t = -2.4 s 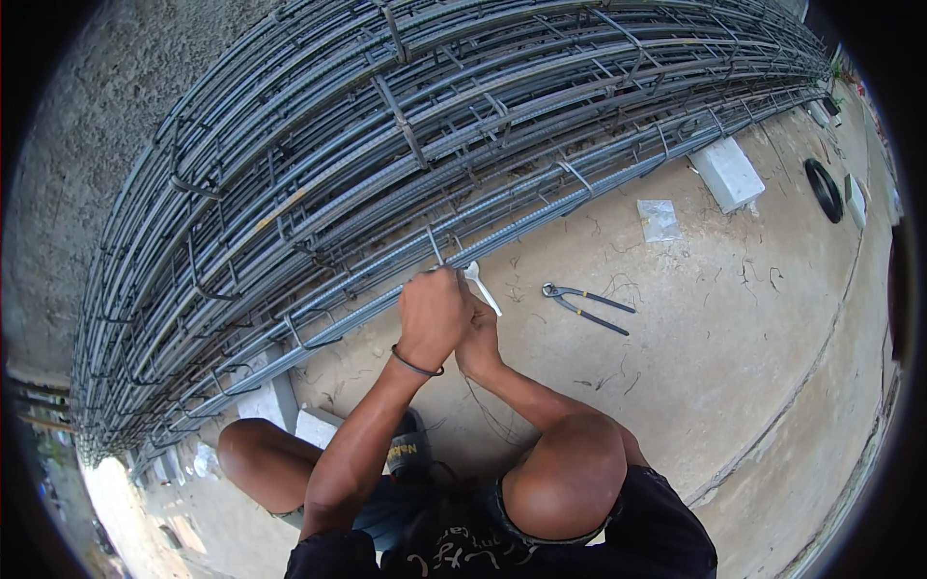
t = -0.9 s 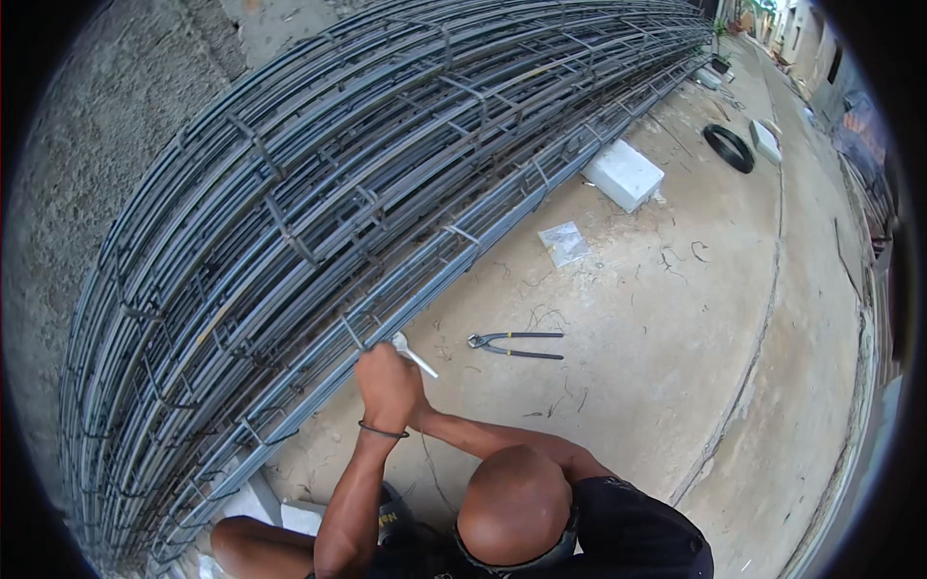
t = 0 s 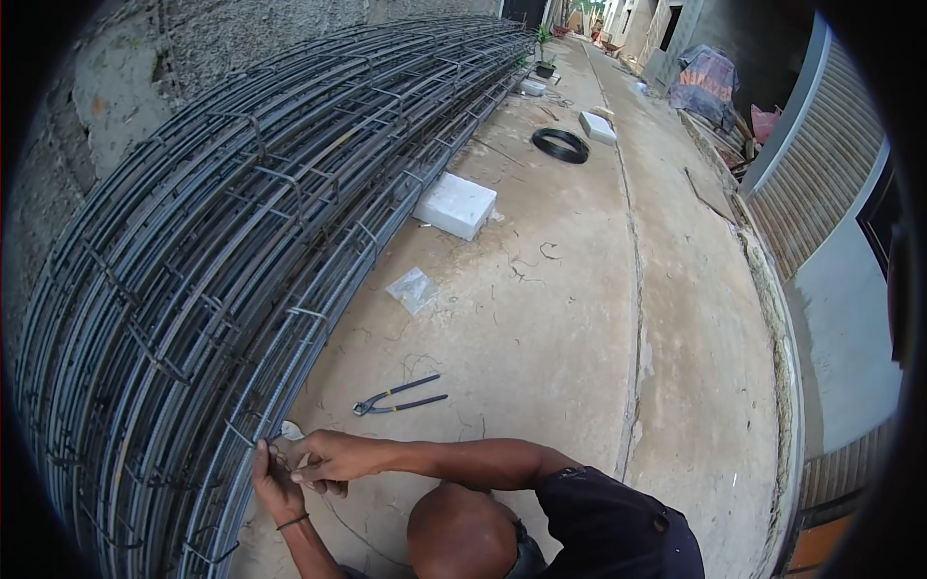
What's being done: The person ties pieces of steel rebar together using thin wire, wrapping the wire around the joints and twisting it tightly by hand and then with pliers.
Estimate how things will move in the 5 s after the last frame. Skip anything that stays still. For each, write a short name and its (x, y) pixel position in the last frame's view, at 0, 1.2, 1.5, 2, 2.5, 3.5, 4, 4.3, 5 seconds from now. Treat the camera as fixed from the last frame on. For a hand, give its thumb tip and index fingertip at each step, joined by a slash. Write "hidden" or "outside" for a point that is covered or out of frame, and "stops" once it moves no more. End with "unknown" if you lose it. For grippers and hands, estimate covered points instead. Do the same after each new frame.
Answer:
dark-handled pincer pliers with yellow bands: (392, 401) (392, 401) (392, 401) (392, 401) (392, 401) (384, 402) (385, 407) (353, 433) (321, 443)
long thin tie wire: (340, 518) (306, 478) (307, 432) (287, 513) (291, 459) (346, 493) (351, 471) stops
left hand: (257, 448)/(265, 444) (264, 446)/(266, 452) (263, 441)/(265, 456) (258, 447)/(255, 456) (256, 447)/(253, 453) (266, 448)/(275, 447) (272, 450)/(277, 438) (279, 451)/(284, 438) (285, 451)/(281, 438)
right hand: (298, 466)/(305, 473) (329, 470)/(333, 467) (324, 451)/(327, 449) (307, 511)/(309, 509) (311, 464)/(315, 460) (442, 396)/(423, 378) (429, 411)/(428, 400) (404, 423)/(404, 427) (404, 439)/(366, 439)

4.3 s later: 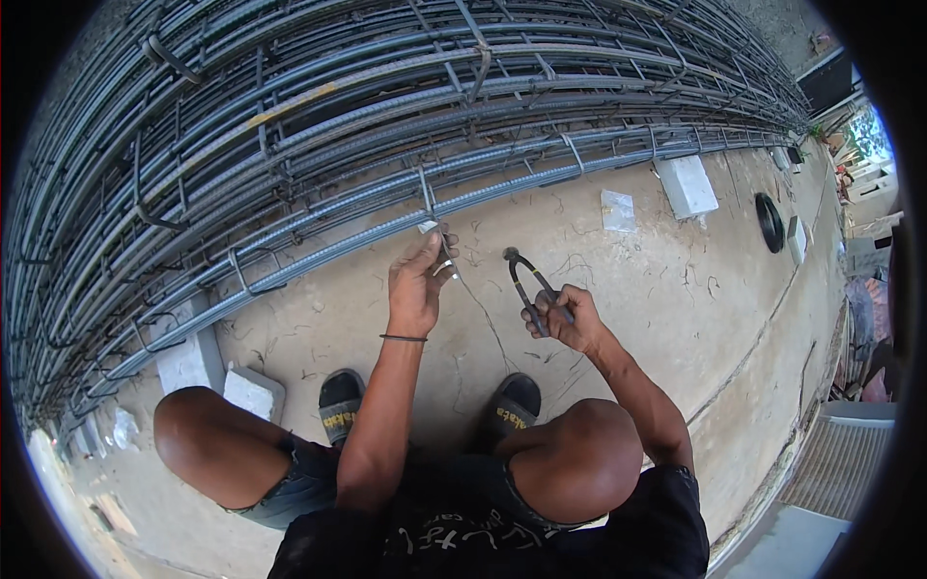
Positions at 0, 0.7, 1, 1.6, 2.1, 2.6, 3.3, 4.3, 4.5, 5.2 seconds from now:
dark-handled pincer pliers with yellow bands: (527, 281) (511, 265) (508, 250) (504, 255) (495, 274) (517, 236) (523, 235) (515, 247) (506, 268) (514, 268)
long thin tie wire: (485, 313) (486, 305) (493, 310) (505, 308) (515, 361) hidden hidden hidden hidden (575, 355)
left hand: (434, 237)/(445, 230) (440, 242)/(442, 227) (447, 242)/(451, 225) (452, 244)/(461, 226) (457, 234)/(487, 231) (481, 199)/(490, 218) (498, 205)/(503, 202) (498, 220)/(504, 230) (495, 235)/(500, 243) (499, 231)/(508, 243)
right hand: (554, 306)/(549, 310) (554, 321)/(521, 293) (555, 305)/(533, 263) (541, 308)/(538, 268) (511, 295)/(506, 319) (546, 268)/(566, 242) (551, 246)/(561, 243) (538, 284)/(547, 278) (516, 316)/(524, 320) (525, 318)/(527, 326)

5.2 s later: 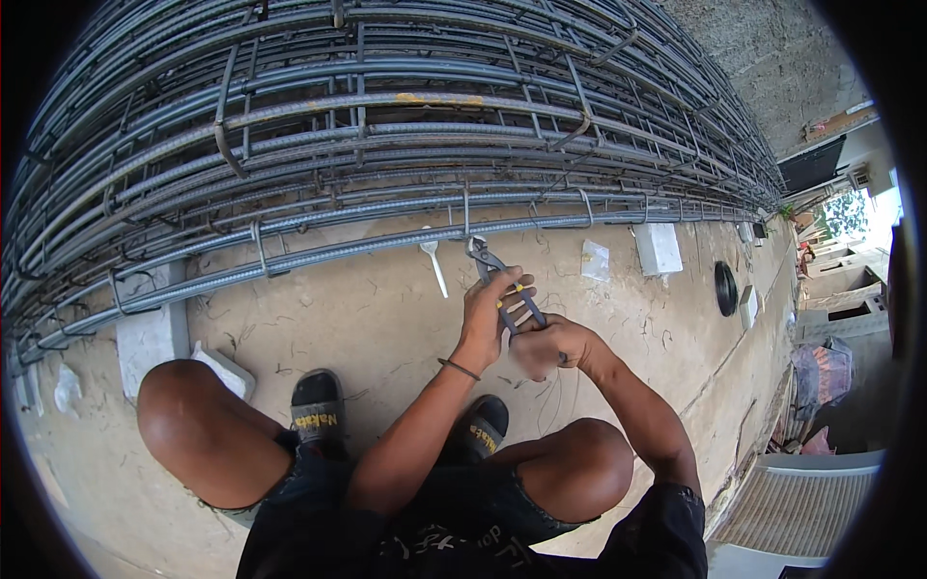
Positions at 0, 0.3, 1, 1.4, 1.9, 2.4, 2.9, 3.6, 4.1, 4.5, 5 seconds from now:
dark-handled pincer pliers with yellow bands: (508, 295) (513, 282) (495, 291) (489, 289) (504, 282) (514, 280) (502, 297) (574, 215) (549, 232) (557, 247) (509, 253)
long thin tie wire: (558, 379) (573, 378) (574, 384) (566, 375) (570, 374) (546, 386) (544, 395) (623, 351) (548, 379) (558, 409) (692, 334)
left hand: (511, 260)/(514, 272) (500, 239)/(507, 259) (508, 251)/(499, 269) (505, 254)/(493, 267) (514, 243)/(514, 253) (507, 236)/(510, 245) (507, 254)/(506, 260) (549, 158)/(550, 158) (463, 139)/(501, 133) (489, 148)/(514, 138) (455, 164)/(469, 165)
right hand: (517, 342)/(516, 350) (539, 329)/(543, 299) (502, 358)/(502, 321) (528, 307)/(519, 315) (544, 289)/(532, 312) (525, 329)/(557, 277) (514, 328)/(499, 344) (589, 301)/(576, 287) (556, 408)/(546, 403) (576, 392)/(567, 388) (669, 357)/(660, 357)

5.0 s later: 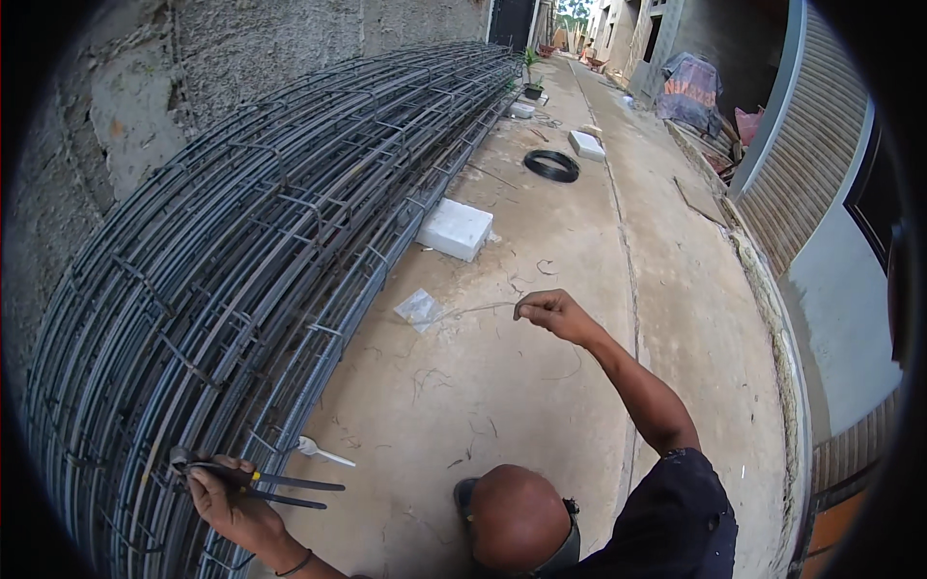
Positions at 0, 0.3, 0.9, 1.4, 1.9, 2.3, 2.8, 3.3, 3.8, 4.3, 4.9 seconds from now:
dark-handled pincer pliers with yellow bands: (253, 483) (385, 482) (427, 493) stops
long thin tie wire: (485, 307) (477, 315) (445, 454) (467, 463) (443, 442) (464, 397) (444, 416) (467, 410) (554, 449) stops
left hand: (195, 465)/(205, 450) (366, 448)/(358, 446) (358, 396)/(326, 378) (396, 453)/(394, 454) (442, 445)/(439, 435) (317, 429)/(311, 424) (333, 431)/(326, 426) (310, 456)/(301, 448) (300, 391)/(285, 387) (258, 435)/(252, 428) (350, 485)/(347, 483)
right hand: (519, 319)/(515, 326) (500, 343)/(494, 342) (489, 450)/(483, 448) (531, 458)/(520, 458) (468, 443)/(458, 439) (491, 410)/(484, 412) (465, 428)/(458, 429) (479, 415)/(476, 411) (306, 377)/(294, 384) (380, 412)/(380, 406) (435, 381)/(435, 376)

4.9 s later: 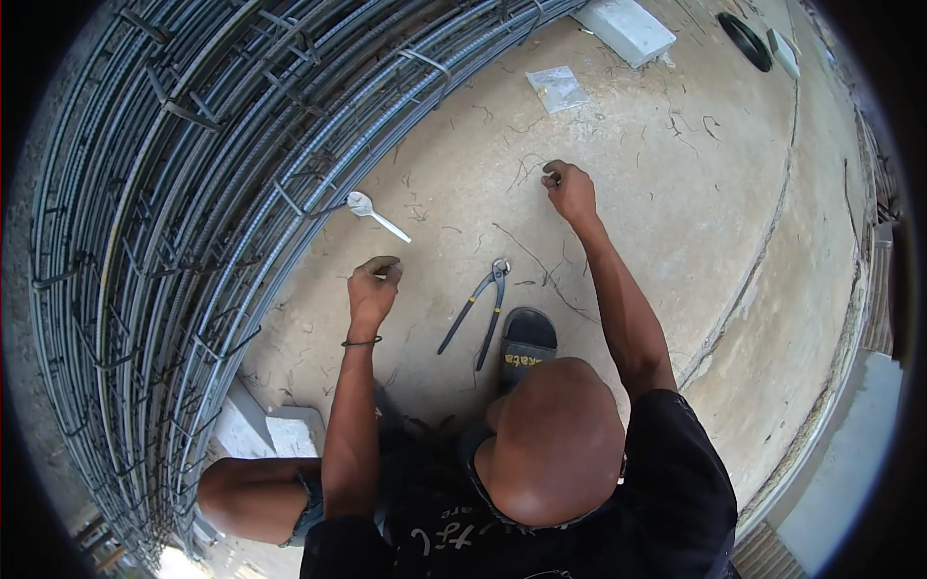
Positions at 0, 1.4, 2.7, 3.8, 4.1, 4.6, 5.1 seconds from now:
short thin tie wire: (529, 174) (426, 166) (431, 190) (430, 195) (439, 182) (412, 171) (381, 163)
left hand: (397, 267)/(395, 263) (377, 179)/(374, 167) (305, 151)/(303, 139) (298, 154)/(314, 121) (333, 152)/(349, 118) (369, 172)/(364, 159) (368, 170)/(363, 163)
right hand: (545, 179)/(547, 172) (454, 170)/(444, 159) (458, 186)/(447, 194) (458, 191)/(449, 199) (459, 186)/(451, 191) (436, 161)/(431, 167) (390, 157)/(386, 162)

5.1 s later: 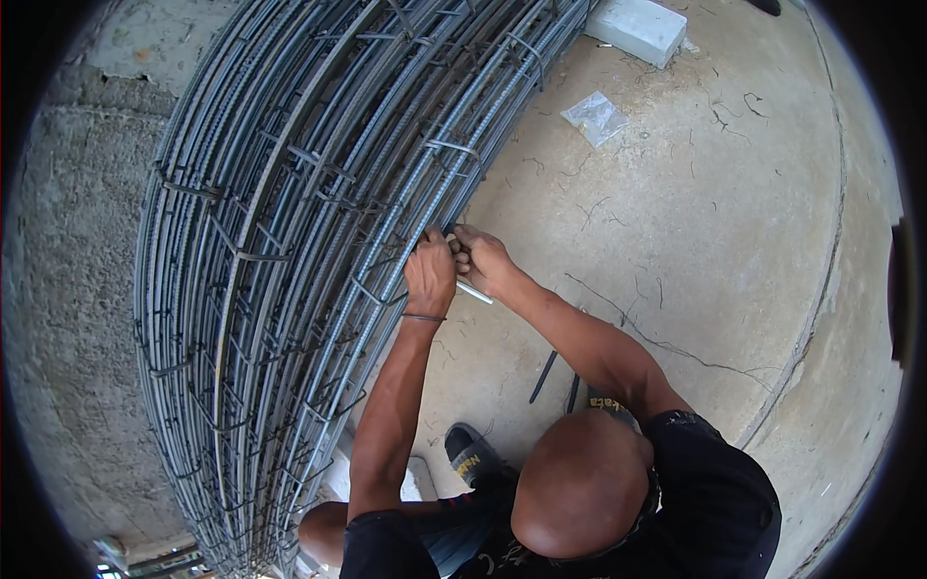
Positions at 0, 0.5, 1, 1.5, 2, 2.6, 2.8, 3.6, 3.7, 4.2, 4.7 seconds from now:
short thin tie wire: (452, 236) (427, 237) (430, 226) (433, 234) (434, 231) (435, 230) (439, 227) (426, 228) (427, 229) (431, 233) (431, 221)
left hand: (442, 244)/(436, 237) (398, 231)/(387, 231) (422, 212)/(421, 217) (418, 219)/(409, 224) (414, 217)/(412, 221) (426, 232)/(425, 224) (432, 233)/(428, 224) (413, 226)/(408, 225) (420, 228)/(411, 222) (416, 227)/(412, 214) (422, 224)/(419, 213)
right hand: (459, 228)/(457, 234) (450, 226)/(453, 231) (447, 227)/(447, 231) (447, 228)/(440, 230) (455, 238)/(452, 235) (459, 236)/(454, 234) (458, 236)/(455, 234) (445, 244)/(442, 241) (446, 249)/(440, 242) (454, 246)/(451, 243) (440, 227)/(445, 231)

